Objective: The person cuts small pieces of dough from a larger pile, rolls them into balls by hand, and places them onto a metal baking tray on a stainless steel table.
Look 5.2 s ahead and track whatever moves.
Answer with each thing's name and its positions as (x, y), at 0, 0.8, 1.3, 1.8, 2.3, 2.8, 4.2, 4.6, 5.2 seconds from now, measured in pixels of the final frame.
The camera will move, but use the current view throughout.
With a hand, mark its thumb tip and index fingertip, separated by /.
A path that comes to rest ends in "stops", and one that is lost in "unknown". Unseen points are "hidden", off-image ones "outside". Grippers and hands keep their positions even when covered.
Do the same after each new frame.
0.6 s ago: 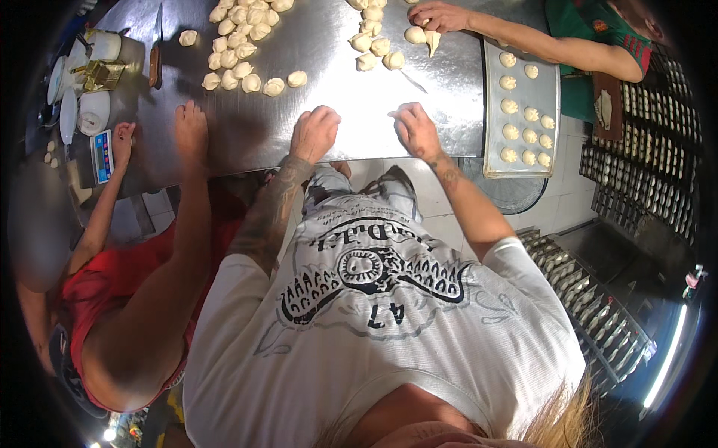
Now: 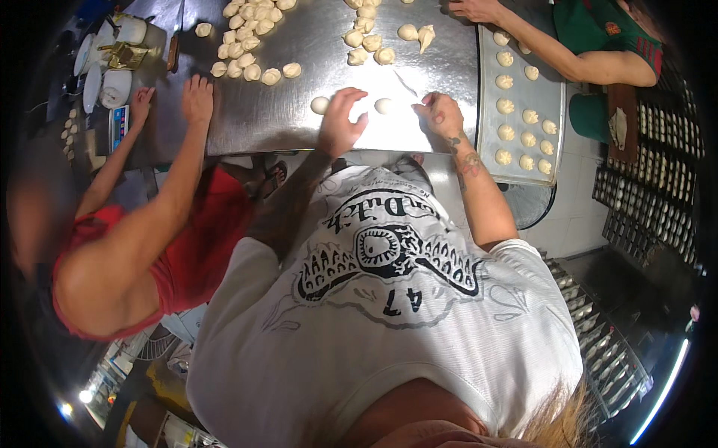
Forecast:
small metal knife: (409, 88) (405, 128) (392, 111) (396, 128) (331, 110) (352, 133) (412, 88) (412, 88) hidden
round dough ball: (384, 105) (384, 114) (387, 117) (391, 118) (392, 119) (392, 119) (553, 107) (556, 107) hidden
round dough ball: (320, 105) (320, 105) (320, 105) (320, 105) (327, 105) (332, 108) (530, 94) (534, 93) hidden
left hand: (362, 113)/(361, 96) (383, 126)/(379, 106) (389, 126)/(382, 110) (389, 133)/(384, 115) (334, 118)/(323, 101) (336, 119)/(322, 100) (524, 100)/(522, 87) (438, 95)/(463, 102) (272, 34)/(260, 28)
right hand: (416, 108)/(425, 103) (406, 138)/(407, 126) (405, 133)/(395, 115) (408, 140)/(401, 125) (346, 122)/(335, 107) (363, 137)/(352, 120) (541, 105)/(555, 101) (446, 133)/(442, 104) (270, 20)/(274, 13)

